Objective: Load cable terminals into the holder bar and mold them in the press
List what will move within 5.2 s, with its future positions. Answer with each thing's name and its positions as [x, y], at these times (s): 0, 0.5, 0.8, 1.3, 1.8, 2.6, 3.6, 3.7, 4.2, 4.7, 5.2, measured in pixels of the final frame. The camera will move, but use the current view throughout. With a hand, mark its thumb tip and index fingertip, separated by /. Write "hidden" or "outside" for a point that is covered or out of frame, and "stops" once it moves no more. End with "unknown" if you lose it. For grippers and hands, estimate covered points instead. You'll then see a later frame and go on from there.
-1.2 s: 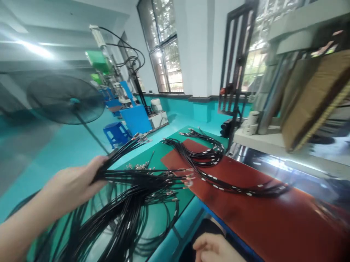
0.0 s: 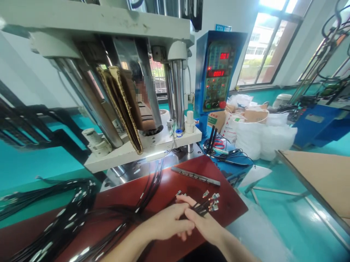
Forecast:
small bunch of black cables with metal terminals: [148, 221] [149, 222] [150, 221] [143, 221] [143, 221] [139, 224] [145, 223] [145, 224] [145, 224] [145, 224] [143, 221]
left hand: [192, 223]/[192, 222] [185, 208]/[185, 210] [200, 191]/[198, 194] [193, 188]/[189, 191] [195, 190]/[194, 191] [188, 188]/[187, 190] [194, 194]/[192, 195] [195, 195]/[192, 196] [195, 197]/[196, 201] [195, 196]/[195, 200] [189, 186]/[187, 188]
right hand: [187, 209]/[180, 198] [189, 176]/[180, 179] [194, 176]/[186, 178] [183, 173]/[176, 169] [179, 184]/[172, 176] [205, 197]/[201, 193] [195, 189]/[195, 189] [196, 188]/[195, 190] [198, 184]/[196, 192] [196, 184]/[194, 191] [199, 183]/[197, 192]

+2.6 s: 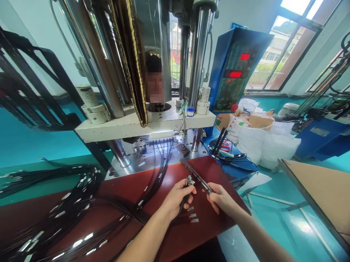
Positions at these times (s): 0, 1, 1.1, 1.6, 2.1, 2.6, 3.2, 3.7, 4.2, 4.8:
left hand: [195, 187]/[193, 188] [201, 193]/[198, 194] [201, 194]/[197, 195] [201, 197]/[202, 200] [200, 196]/[200, 199] [196, 185]/[193, 187] [197, 195]/[197, 191] [199, 191]/[196, 197] [197, 183]/[192, 186] [196, 181]/[191, 184]
right hand: [210, 198]/[205, 193] [201, 189]/[200, 188] [202, 187]/[200, 189] [205, 184]/[202, 192] [203, 183]/[199, 191] [206, 183]/[202, 192] [206, 185]/[201, 191] [206, 185]/[200, 178] stops

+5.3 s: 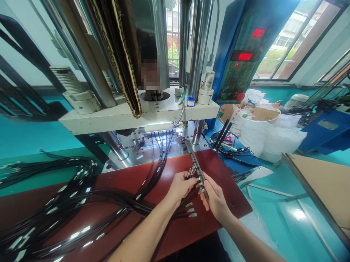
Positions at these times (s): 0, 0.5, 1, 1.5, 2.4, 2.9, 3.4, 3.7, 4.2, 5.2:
small bunch of black cables with metal terminals: [145, 209] [145, 209] [147, 209] [145, 207] [144, 211] [142, 210] [141, 208] [137, 208] [135, 206] [132, 207]
metal holder bar: [197, 167] [196, 168] [199, 169] [198, 170] [192, 171] [196, 171] [194, 171] [192, 171] [192, 174] [191, 176]
left hand: [198, 178]/[193, 182] [195, 173]/[192, 177] [196, 176]/[192, 176] [194, 173]/[190, 180] [190, 176]/[187, 181] [187, 170]/[185, 175] [188, 168]/[183, 173] [186, 169]/[182, 171] [184, 169]/[179, 172] [177, 166]/[174, 170]

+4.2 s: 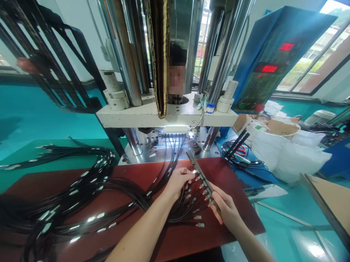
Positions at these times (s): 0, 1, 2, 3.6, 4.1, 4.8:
small bunch of black cables with metal terminals: [147, 203] [143, 203] [145, 206] [128, 189] stops
metal holder bar: [203, 180] [202, 182] [200, 183] [194, 173] stops
bunch of black cables with white labels: [168, 170] [168, 170] [168, 170] [166, 160] [164, 157] [187, 170]
left hand: [195, 174]/[190, 176] [189, 170]/[185, 174] [189, 174]/[188, 177] [179, 155]/[176, 152] [175, 149]/[174, 148] [193, 157]/[196, 159]

